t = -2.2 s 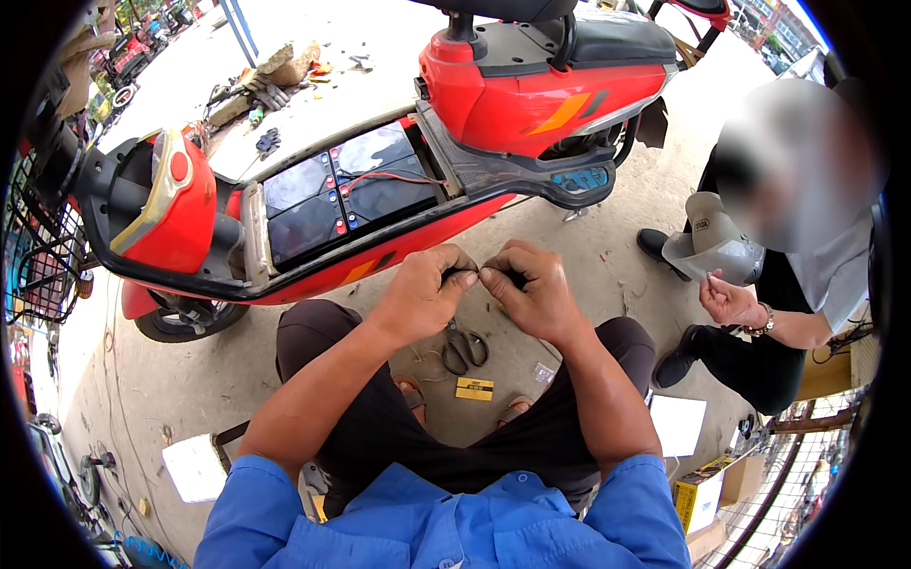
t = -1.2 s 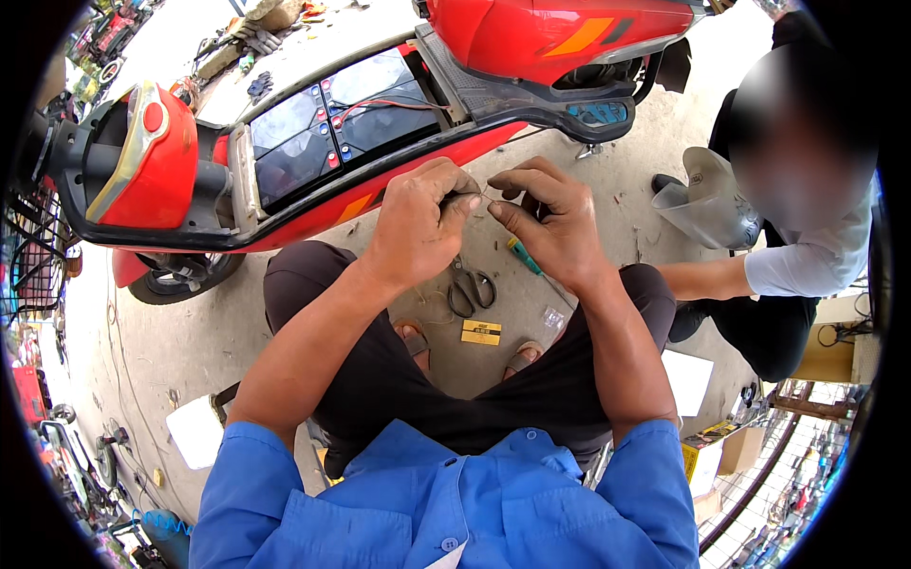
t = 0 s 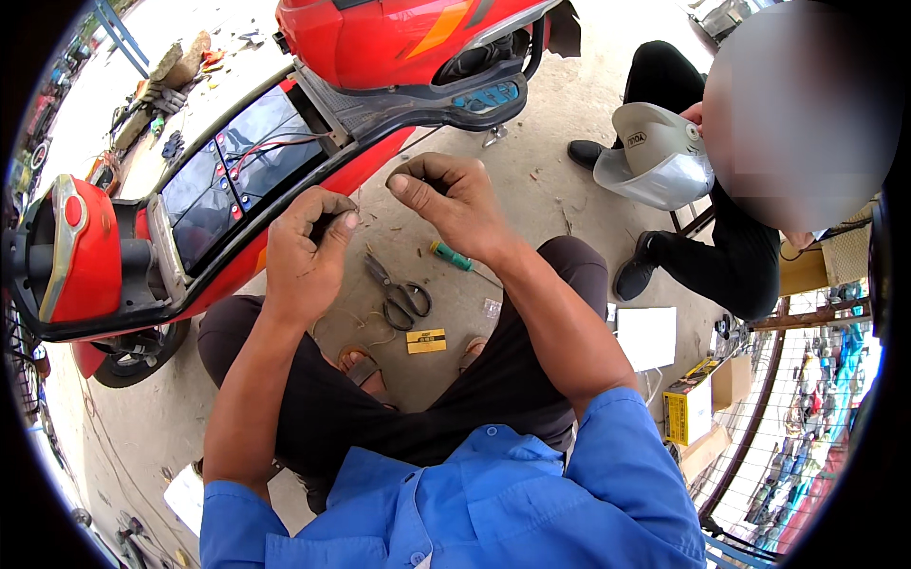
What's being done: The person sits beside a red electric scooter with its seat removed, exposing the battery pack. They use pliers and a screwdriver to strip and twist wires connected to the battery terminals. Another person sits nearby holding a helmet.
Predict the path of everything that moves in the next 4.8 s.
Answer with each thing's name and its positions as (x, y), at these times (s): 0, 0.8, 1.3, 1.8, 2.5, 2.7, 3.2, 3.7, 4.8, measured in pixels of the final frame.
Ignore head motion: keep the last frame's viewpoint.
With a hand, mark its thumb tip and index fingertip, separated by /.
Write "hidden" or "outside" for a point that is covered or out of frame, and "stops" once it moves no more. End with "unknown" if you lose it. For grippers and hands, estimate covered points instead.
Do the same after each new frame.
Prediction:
short thin wire piece: (359, 216) (337, 208) (335, 212) (336, 213) (334, 213) (336, 217) (341, 218) (340, 216) (336, 210)
left hand: (350, 216)/(349, 216) (329, 205)/(332, 210) (326, 202)/(327, 213) (326, 207)/(328, 212) (324, 208)/(328, 215) stops
right hand: (393, 182)/(396, 195) (391, 200)/(402, 205) (390, 208)/(396, 209) (401, 192)/(406, 194) (521, 139)/(522, 149) (589, 158)/(586, 163) (694, 195)/(713, 175) (697, 191)/(710, 165) (564, 154)/(569, 128)

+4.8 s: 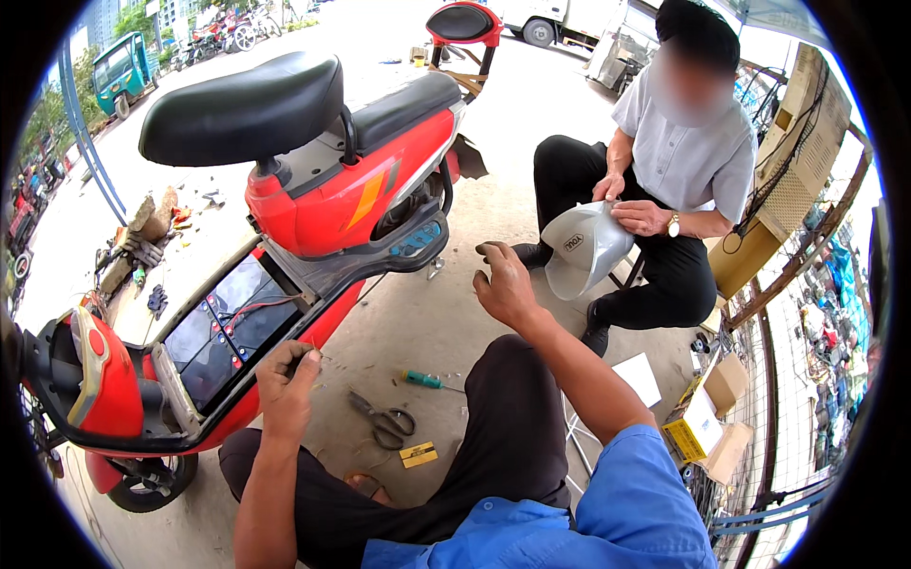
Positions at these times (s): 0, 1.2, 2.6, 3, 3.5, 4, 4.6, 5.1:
small silver metal fastener: hidden hidden hidden hidden (352, 328) (352, 330) (341, 341) (339, 343)
left hand: (315, 354)/(317, 359) (312, 345)/(317, 347) (305, 343)/(308, 336) (314, 349)/(316, 345) (319, 350)/(321, 344) stops
right hand: (483, 272)/(482, 249) (401, 373)/(398, 372) (354, 362)/(358, 358) (353, 323)/(363, 336) (354, 317)/(354, 316) (354, 329)/(354, 323) (344, 345)/(345, 338) (341, 346)/(343, 342)

